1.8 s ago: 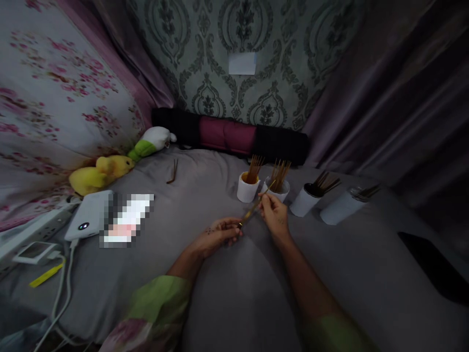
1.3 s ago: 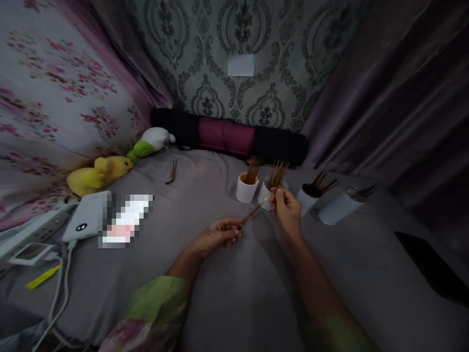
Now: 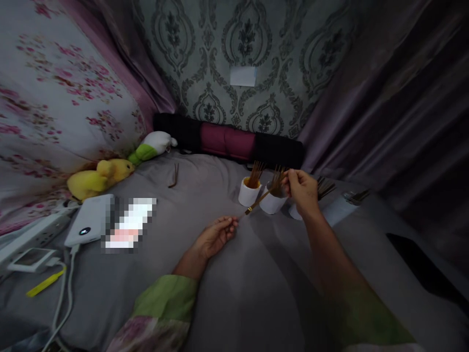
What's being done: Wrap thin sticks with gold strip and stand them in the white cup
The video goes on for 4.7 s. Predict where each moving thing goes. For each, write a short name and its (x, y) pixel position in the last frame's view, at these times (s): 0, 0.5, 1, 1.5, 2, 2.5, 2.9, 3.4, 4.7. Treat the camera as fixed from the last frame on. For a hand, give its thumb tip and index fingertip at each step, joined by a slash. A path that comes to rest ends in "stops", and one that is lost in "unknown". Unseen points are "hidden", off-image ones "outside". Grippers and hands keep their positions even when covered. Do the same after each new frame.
thin gold stick: (265, 194) (278, 170) (270, 170) (263, 169) (257, 173) (254, 175) (254, 176) (252, 176) hidden
right hand: (290, 169)/(285, 174) (303, 143)/(296, 151) unknown

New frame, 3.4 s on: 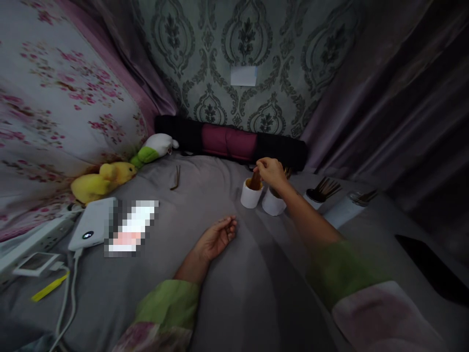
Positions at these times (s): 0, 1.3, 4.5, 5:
right hand: (258, 163)/(254, 165) (265, 175)/(260, 179) (248, 215)/(245, 225) (248, 215)/(245, 225)

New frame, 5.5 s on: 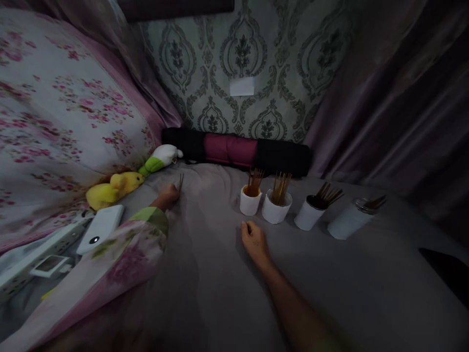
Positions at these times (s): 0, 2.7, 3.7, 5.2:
thin gold stick: hidden (187, 186) (195, 195) (216, 200)

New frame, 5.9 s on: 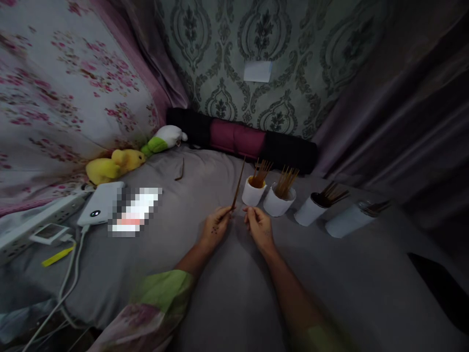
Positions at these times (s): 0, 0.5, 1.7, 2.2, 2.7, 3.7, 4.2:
thin gold stick: (238, 185) (251, 192) (255, 207) stops
left hand: (231, 213)/(237, 208) (232, 217)/(241, 209) (231, 218)/(240, 213) (230, 217)/(235, 211) (235, 218)/(238, 213) (239, 226)/(245, 221) (242, 232)/(248, 225)

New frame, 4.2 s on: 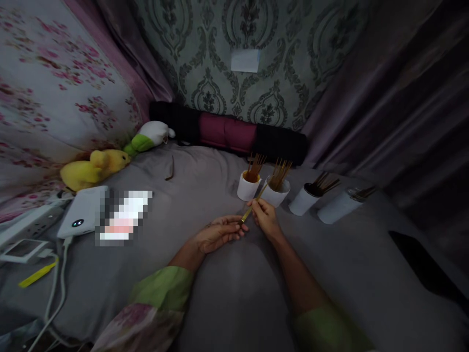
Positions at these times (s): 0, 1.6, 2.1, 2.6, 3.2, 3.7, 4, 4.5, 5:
thin gold stick: (254, 201) (255, 199) (256, 198) (255, 197) (256, 194) (264, 180) (271, 170) (270, 168) (269, 166)
left hand: (241, 228)/(246, 220) (241, 229)/(245, 220) (242, 228)/(245, 220) (240, 226)/(244, 220) (238, 221)/(242, 219) (233, 218)/(239, 215) stops
right hand: (254, 201)/(248, 206) (271, 175)/(264, 180) (269, 171)/(265, 177) (269, 170)/(264, 176) (272, 164)/(268, 171) (288, 150)/(283, 157) (299, 140)/(293, 148) unknown

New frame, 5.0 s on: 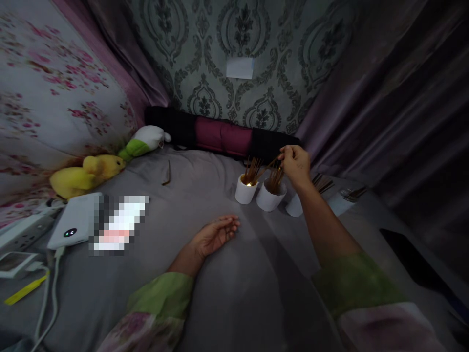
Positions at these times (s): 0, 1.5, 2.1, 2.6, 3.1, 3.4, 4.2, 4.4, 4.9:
thin gold stick: (266, 169) (258, 174) (258, 175) (255, 174) (255, 174) (256, 175) hidden hidden hidden
right hand: (286, 145)/(279, 151) (268, 160)/(263, 164) (266, 161)/(261, 164) (259, 164)/(258, 165) (259, 165)/(259, 166) (260, 165)/(259, 167) (270, 168)/(266, 172) (270, 171)/(266, 174) (264, 182)/(259, 185)

